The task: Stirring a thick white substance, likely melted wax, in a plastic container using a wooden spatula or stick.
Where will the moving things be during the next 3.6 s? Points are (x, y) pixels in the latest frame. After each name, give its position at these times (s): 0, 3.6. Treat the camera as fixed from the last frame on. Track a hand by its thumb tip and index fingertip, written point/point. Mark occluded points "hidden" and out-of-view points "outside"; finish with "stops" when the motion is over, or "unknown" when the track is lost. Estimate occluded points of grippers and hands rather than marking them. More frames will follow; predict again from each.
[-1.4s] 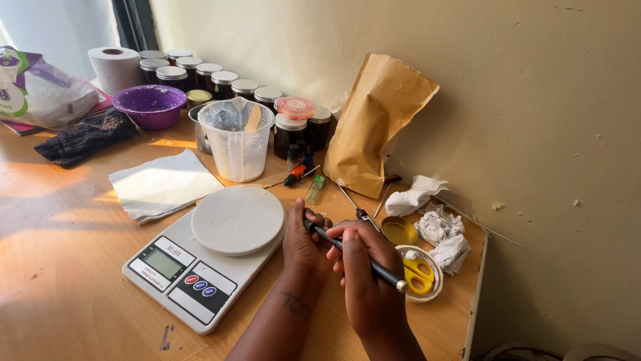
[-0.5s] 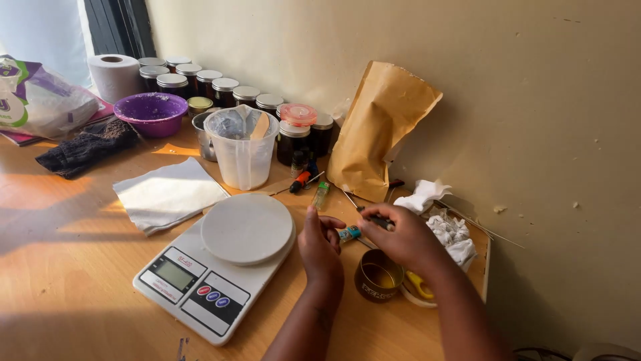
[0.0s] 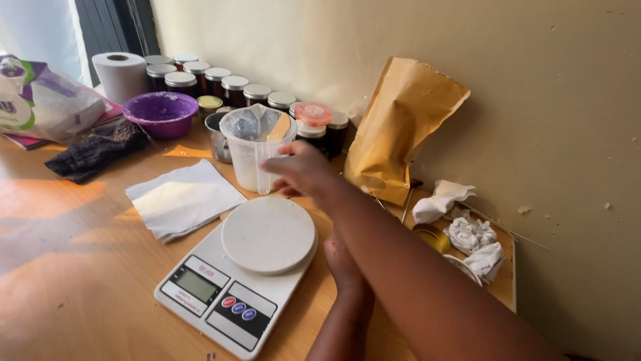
clear plastic measuring jug: (258, 149) outside
flat wooden stirring stick: (278, 129) outside
left hand: (344, 221)/(371, 243) outside
right hand: (259, 163)/(278, 155) outside

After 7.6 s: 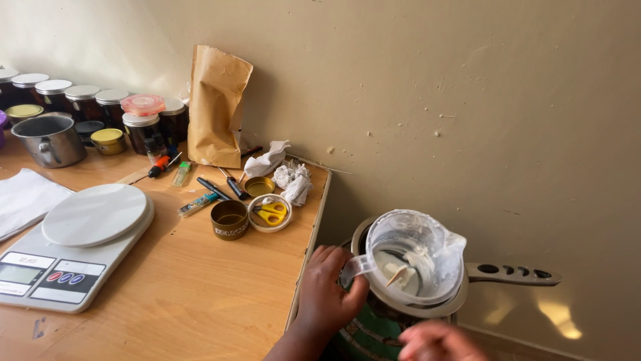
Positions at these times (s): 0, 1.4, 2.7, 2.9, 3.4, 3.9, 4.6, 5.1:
flat wooden stirring stick: (398, 275) (445, 244) (420, 254) (420, 255) (424, 259) (436, 259) (427, 261) (440, 261)
left hand: (357, 271)/(350, 274) (373, 267)/(369, 257) (376, 261)/(371, 263) (376, 262)/(368, 262) (375, 264)/(369, 264) (382, 269)/(374, 272) stops
right hand: (436, 320)/(423, 321) (453, 221)/(453, 232) (425, 243)/(412, 244) (427, 242)/(414, 244) (433, 247)/(435, 232) (451, 244)/(442, 242) (435, 250)/(422, 252) (454, 244)/(447, 246)

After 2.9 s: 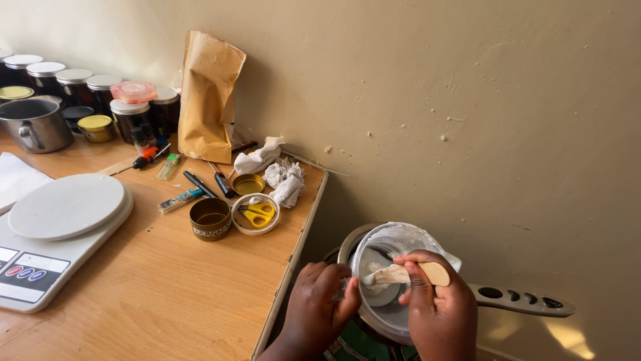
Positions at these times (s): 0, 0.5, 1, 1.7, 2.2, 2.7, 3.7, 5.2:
flat wooden stirring stick: (407, 275) (410, 281) (423, 283) (413, 284) (428, 284) (416, 285) (416, 277) (431, 276)
left hand: (357, 278)/(349, 277) (355, 281)/(349, 280) (363, 287)/(355, 289) (364, 289)/(357, 293) (365, 291)/(358, 293) (361, 288)/(355, 294) (357, 285)/(350, 299) (353, 279)/(347, 296)
right hand: (415, 260)/(401, 261) (421, 268)/(425, 250) (441, 267)/(432, 263) (422, 272)/(409, 272) (445, 266)/(438, 267) (427, 277)/(416, 275) (432, 267)/(419, 268) (437, 267)/(428, 267)

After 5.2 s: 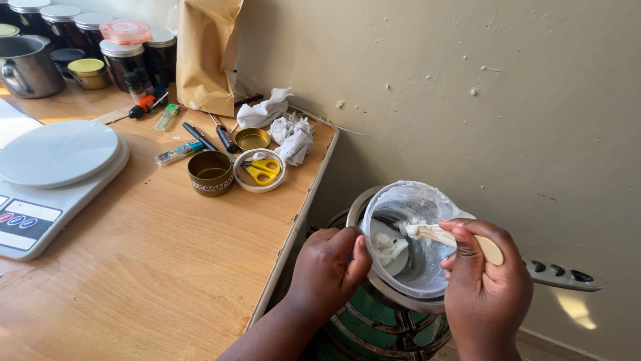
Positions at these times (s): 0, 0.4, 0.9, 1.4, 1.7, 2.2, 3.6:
clear plastic measuring jug: (415, 240) (416, 241) (419, 242) (420, 242) (424, 247) stops
flat wooden stirring stick: (454, 240) (456, 233) (457, 195) (488, 188) (509, 182) (530, 182) (549, 204)
left hand: (363, 240)/(356, 257) (367, 242)/(357, 258) (367, 244)/(357, 256) (372, 247)/(354, 269) (370, 249)/(354, 272) stops
right hand: (462, 229)/(451, 229) (477, 224)/(465, 220) (479, 154)/(472, 173) (513, 158)/(507, 164) (544, 148)/(536, 159) (574, 149)/(563, 154) outside/(606, 183)

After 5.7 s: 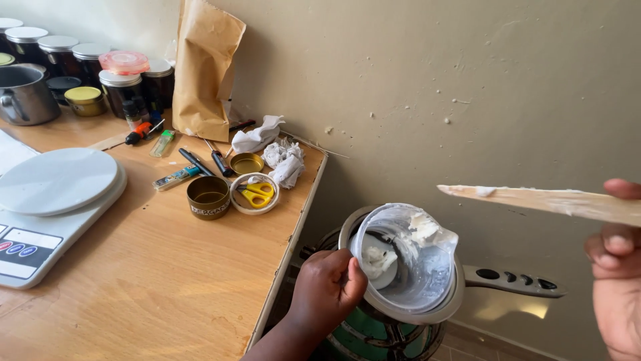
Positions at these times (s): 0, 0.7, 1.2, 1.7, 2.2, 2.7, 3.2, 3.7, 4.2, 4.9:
flat wooden stirring stick: hidden (537, 233) (535, 233) (527, 225) (531, 225) (520, 219) (533, 231) (510, 216) (467, 244) (449, 229)

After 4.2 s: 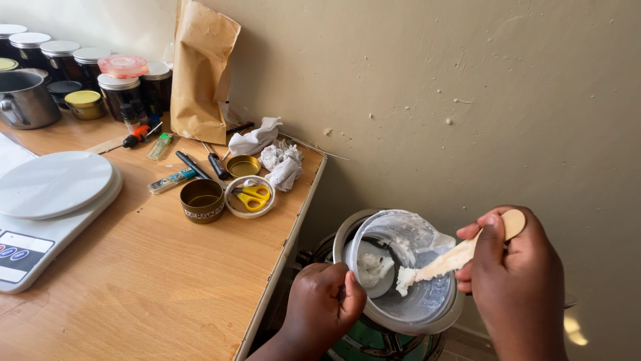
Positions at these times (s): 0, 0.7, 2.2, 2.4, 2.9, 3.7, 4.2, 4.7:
flat wooden stirring stick: (464, 251) (444, 235) (401, 263) (406, 268) (446, 259) (400, 266) (431, 264) (416, 271)
right hand: (494, 219)/(479, 227) (471, 215)/(452, 220) (398, 258)/(401, 264) (403, 263)/(407, 269) (464, 247)/(463, 255) (397, 257)/(392, 264) (434, 243)/(430, 255) (407, 257)/(417, 273)

